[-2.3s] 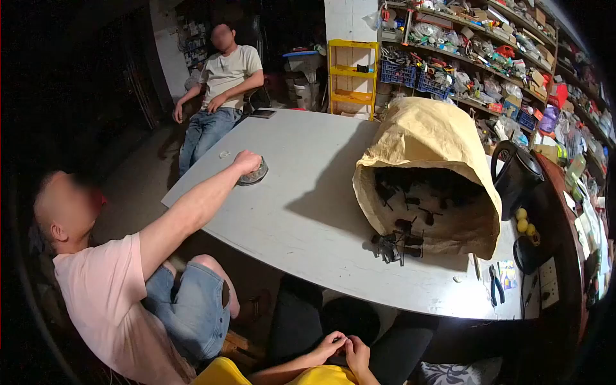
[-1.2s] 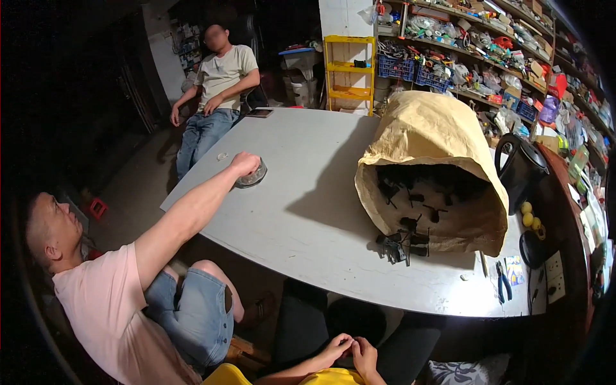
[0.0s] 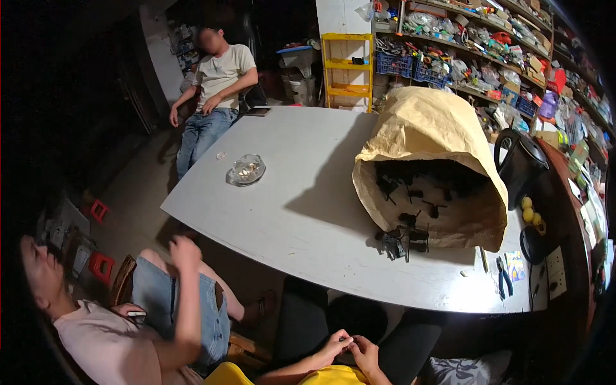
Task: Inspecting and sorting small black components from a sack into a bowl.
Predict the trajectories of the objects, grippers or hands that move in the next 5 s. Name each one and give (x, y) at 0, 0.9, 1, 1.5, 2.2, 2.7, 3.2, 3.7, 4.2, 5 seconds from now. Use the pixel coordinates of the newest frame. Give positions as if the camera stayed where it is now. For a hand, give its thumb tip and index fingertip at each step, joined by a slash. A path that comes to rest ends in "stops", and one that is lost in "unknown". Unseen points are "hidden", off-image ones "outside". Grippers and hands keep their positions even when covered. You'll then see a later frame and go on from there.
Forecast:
small black plastic component: (418, 246) (418, 246) (418, 246) (418, 246) (428, 290) (362, 339) (361, 338) (364, 337) (371, 343) (365, 340)
left hand: (351, 338)/(351, 340) (345, 332)/(349, 331) (346, 332)/(353, 330) (350, 332)/(356, 331) (360, 335)/(359, 316) (364, 344)/(368, 332) (362, 340)/(367, 339) (369, 339)/(365, 329) outside (334, 373)/(337, 366)
right hand: (351, 343)/(354, 337) outside outside (423, 263)/(415, 249) (441, 282)/(434, 281) (389, 335)/(369, 335) (366, 340)/(369, 347) (369, 336)/(372, 335) (375, 335)/(375, 342) (377, 329)/(371, 328)

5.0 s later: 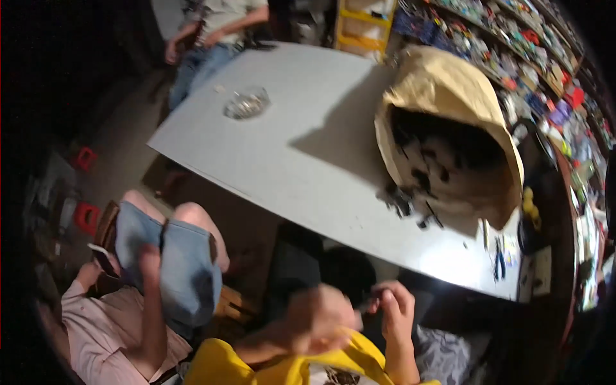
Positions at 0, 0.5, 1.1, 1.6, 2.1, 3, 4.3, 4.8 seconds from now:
small black plastic component: (370, 303) (363, 301) (353, 293) (359, 300) (354, 286) hidden hidden hidden
small black plastic component: (426, 220) (426, 220) (426, 220) (426, 220) (426, 220) (371, 295) (377, 294) (367, 302)
left hand: (345, 341)/(349, 334) (363, 316)/(358, 299) (360, 299)/(355, 292) (360, 303)/(352, 301) (352, 285)/(353, 286) (372, 301)/(375, 288) (365, 304)/(371, 280) (367, 314)/(360, 297)
right hand: (383, 292)/(375, 290) (377, 297)/(369, 290) (364, 301)/(363, 286) (358, 307)/(366, 291) (414, 246)/(416, 230) (395, 288)/(378, 270) (376, 292)/(375, 293) (376, 301)/(370, 291)

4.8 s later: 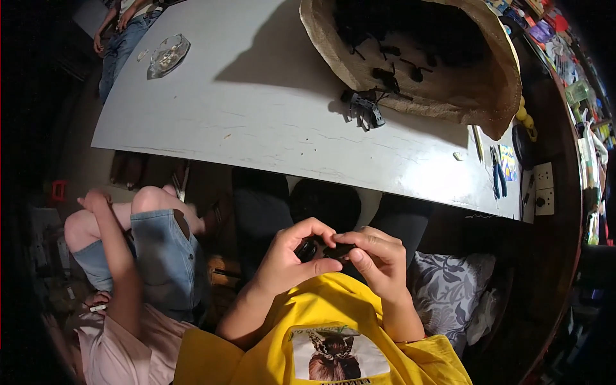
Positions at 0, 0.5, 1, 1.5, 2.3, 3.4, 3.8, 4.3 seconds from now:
small black plastic component: (339, 252) (333, 250) (311, 231) (312, 245) hidden hidden hidden hidden
small black plastic component: (367, 113) (367, 113) (367, 113) (389, 112) (333, 226) (277, 297) (193, 242) (163, 175)
left hand: (341, 269)/(329, 246) (341, 255)/(332, 248) (323, 231)/(325, 226) (310, 218)/(317, 236) (331, 238)/(334, 219) (284, 279)/(285, 278) (199, 226)/(204, 222) (169, 158)/(172, 160)
right hand: (350, 250)/(341, 237) (344, 262)/(340, 237) (383, 149)/(385, 133) (397, 118)/(401, 106) (345, 228)/(346, 211) (291, 279)/(290, 263) (291, 233)/(294, 214) (221, 250)/(227, 222)

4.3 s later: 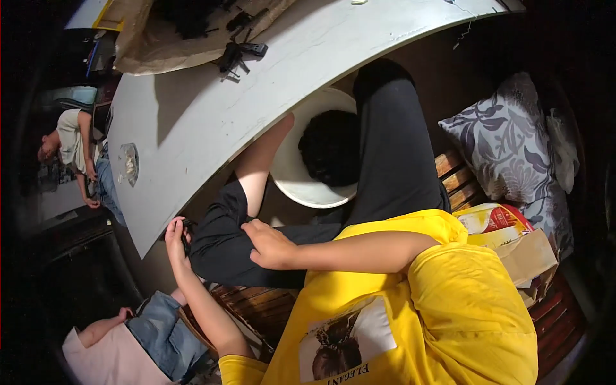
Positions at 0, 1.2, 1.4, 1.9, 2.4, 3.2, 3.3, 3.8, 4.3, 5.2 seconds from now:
right hand: (255, 252)/(245, 227) (252, 248)/(243, 230) (269, 194)/(269, 177) (244, 262)/(232, 240) (266, 193)/(267, 173) (267, 192)/(269, 175) (262, 208)/(259, 188) (264, 206)/(259, 186) (265, 190)/(267, 176) (262, 203)/(256, 182)

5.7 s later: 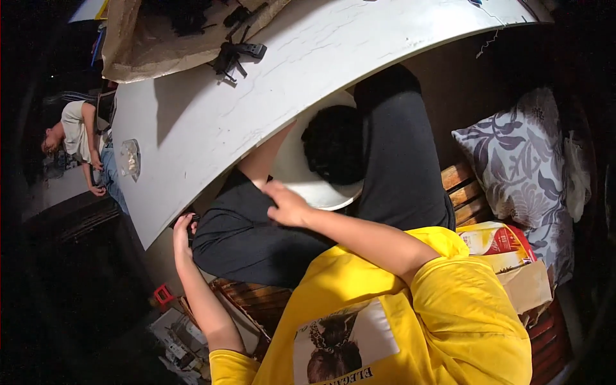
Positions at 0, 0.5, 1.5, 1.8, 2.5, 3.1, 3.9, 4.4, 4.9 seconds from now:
left hand: (190, 214)/(194, 214) (186, 211)/(191, 212) (191, 211)/(196, 212) (194, 212)/(198, 214) (201, 205)/(205, 203) (200, 196)/(202, 194) (196, 190)/(199, 186) (186, 201)/(191, 198) (181, 213)/(186, 212)
right hand: (270, 207)/(266, 186) (268, 188)/(269, 169) (276, 189)/(275, 173) (274, 169)/(280, 142) (258, 190)/(253, 175) (250, 203)/(249, 188) (264, 195)/(273, 195) (258, 193)/(267, 194) (254, 195)/(259, 193)

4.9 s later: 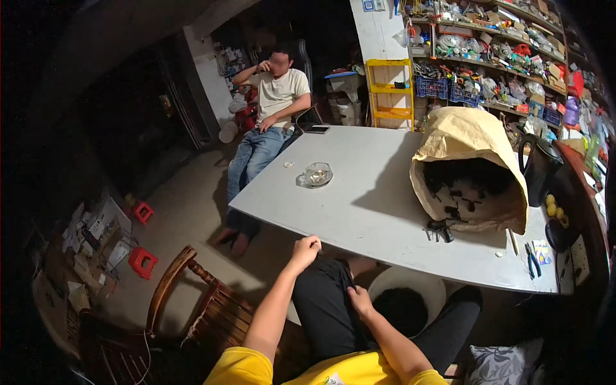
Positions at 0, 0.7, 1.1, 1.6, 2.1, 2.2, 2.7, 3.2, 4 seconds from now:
small black plastic component: hidden hidden hidden (351, 262) (354, 260) (355, 261) (350, 261) (345, 262) (372, 329)
white plastic bucket: (406, 303) (402, 310) (400, 306) (401, 309) (397, 312) (398, 313) (398, 312) (397, 313) (404, 307)
left hand: (320, 244)/(320, 247) (348, 252)/(346, 250) (334, 247)/(332, 247) (358, 257)/(357, 255) (359, 257)/(360, 254) (360, 258)/(360, 255) (355, 258)/(356, 255) (351, 259)/(350, 255) (375, 332)/(385, 319)
right hand: (349, 289)/(348, 291) (377, 338)/(378, 337) (370, 343)/(373, 339) (371, 349)/(371, 338) (368, 348)/(366, 342) (368, 348)/(367, 342) (371, 349)/(370, 341) (372, 348)/(371, 341) (375, 327)/(372, 332)

